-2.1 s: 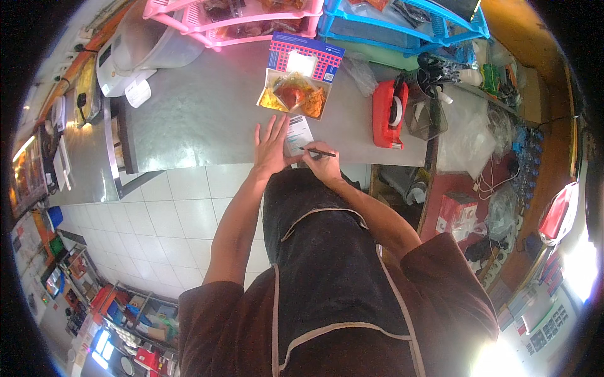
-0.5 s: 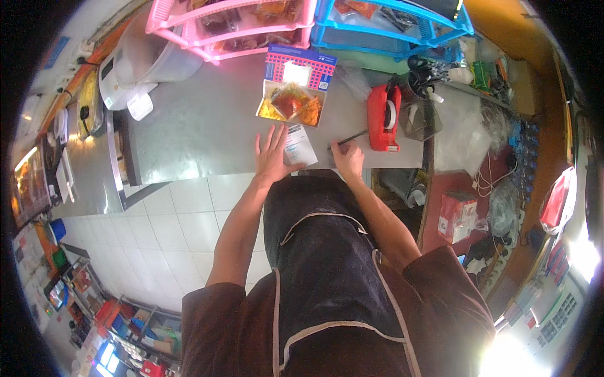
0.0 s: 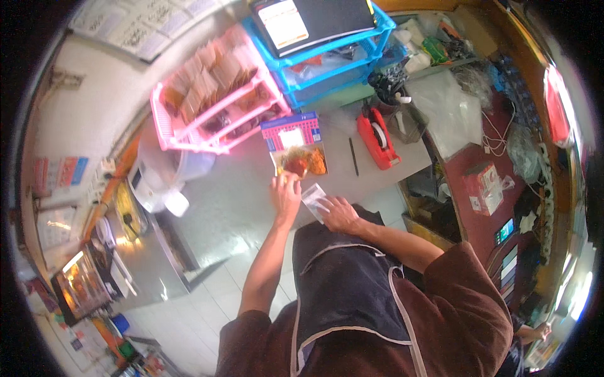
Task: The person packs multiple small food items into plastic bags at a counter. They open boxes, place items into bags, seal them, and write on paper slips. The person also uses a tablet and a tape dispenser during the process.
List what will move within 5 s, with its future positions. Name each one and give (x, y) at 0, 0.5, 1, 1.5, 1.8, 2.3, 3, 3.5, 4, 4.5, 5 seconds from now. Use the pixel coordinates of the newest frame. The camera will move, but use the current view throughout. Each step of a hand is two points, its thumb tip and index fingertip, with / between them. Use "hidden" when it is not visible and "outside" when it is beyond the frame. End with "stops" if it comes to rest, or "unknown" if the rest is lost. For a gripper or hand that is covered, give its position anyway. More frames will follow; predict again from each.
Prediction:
printed cardboard meal box: (296, 154) (296, 154) (295, 168) (303, 180) (303, 179) (304, 179) (303, 180) (303, 178) (306, 175) stops
clear sachet of red sauce: (296, 165) (306, 176) (303, 175) hidden hidden hidden hidden hidden hidden hidden hidden
left hand: (300, 185)/(296, 179) (302, 185)/(296, 175) (279, 159)/(252, 142) (275, 198)/(282, 187) (291, 198)/(284, 187) (298, 191)/(282, 190) (288, 194)/(292, 191) (292, 198)/(293, 192) (299, 197)/(294, 191) stops
right hand: (325, 221)/(318, 206) (321, 201)/(321, 188) (319, 146)/(322, 125) (345, 178)/(334, 169) (336, 185)/(334, 171) (328, 181)/(339, 175) (327, 175)/(332, 182) (330, 183)/(341, 180) (330, 181)/(345, 180) (335, 179)/(349, 173) (333, 179)/(337, 174)

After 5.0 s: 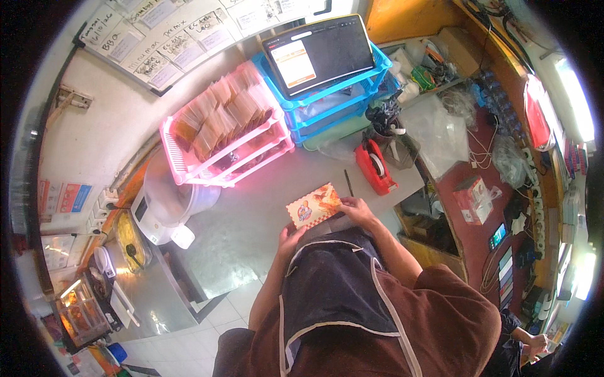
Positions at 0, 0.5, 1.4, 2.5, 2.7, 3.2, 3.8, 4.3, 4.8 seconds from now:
printed cardboard meal box: (314, 206) (314, 207) (296, 198) (298, 194) (299, 192) (301, 191) (302, 196) (298, 199) (293, 193)
left hand: (305, 226)/(299, 221) (307, 225)/(293, 220) (299, 219)/(272, 211) (279, 208)/(281, 208) (278, 197)/(281, 199) (277, 201)/(279, 205) (287, 200)/(281, 198) (275, 204)/(274, 195) (269, 206)/(263, 192)
right hand: (337, 208)/(339, 203) (337, 210)/(342, 201) (317, 203)/(322, 204) (314, 207)/(317, 204) (314, 200)/(321, 204) (315, 195)/(323, 198) (318, 203)/(325, 203) (363, 183)/(367, 183) (390, 180)/(386, 186)

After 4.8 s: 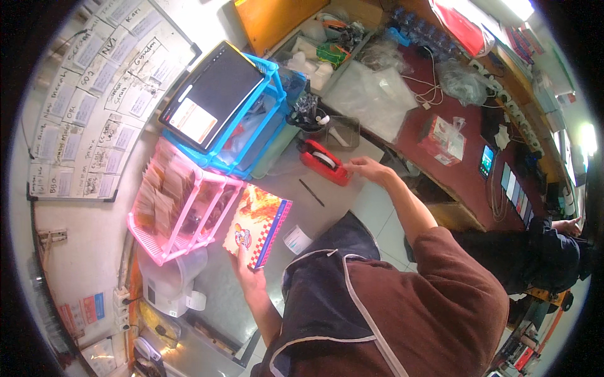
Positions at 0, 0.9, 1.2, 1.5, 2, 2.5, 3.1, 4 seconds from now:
printed cardboard meal box: (258, 226) (258, 220) (253, 234) (249, 241) (234, 244) (247, 258) (237, 266) (260, 233)
white paper slip: (297, 240) (297, 240) (297, 240) (297, 240) (297, 240) (297, 240) (276, 233) (275, 226)
strip of clear tape: (344, 167) (273, 229) (269, 243) (271, 253) (245, 253) (253, 264) hidden hidden
left hand: (241, 249)/(233, 238) (239, 248)/(245, 231) (235, 264)/(242, 248) (237, 267)/(246, 255) (225, 276)/(230, 256) (237, 288)/(246, 271) (237, 287)/(215, 280) (271, 233)/(262, 225)
right hand: (345, 168)/(345, 174) (276, 231)/(282, 233) (265, 249)/(270, 247) (273, 261)/(279, 256) (243, 259)/(252, 257) (255, 268)/(257, 251) (284, 230)/(283, 215) (297, 212)/(303, 187)

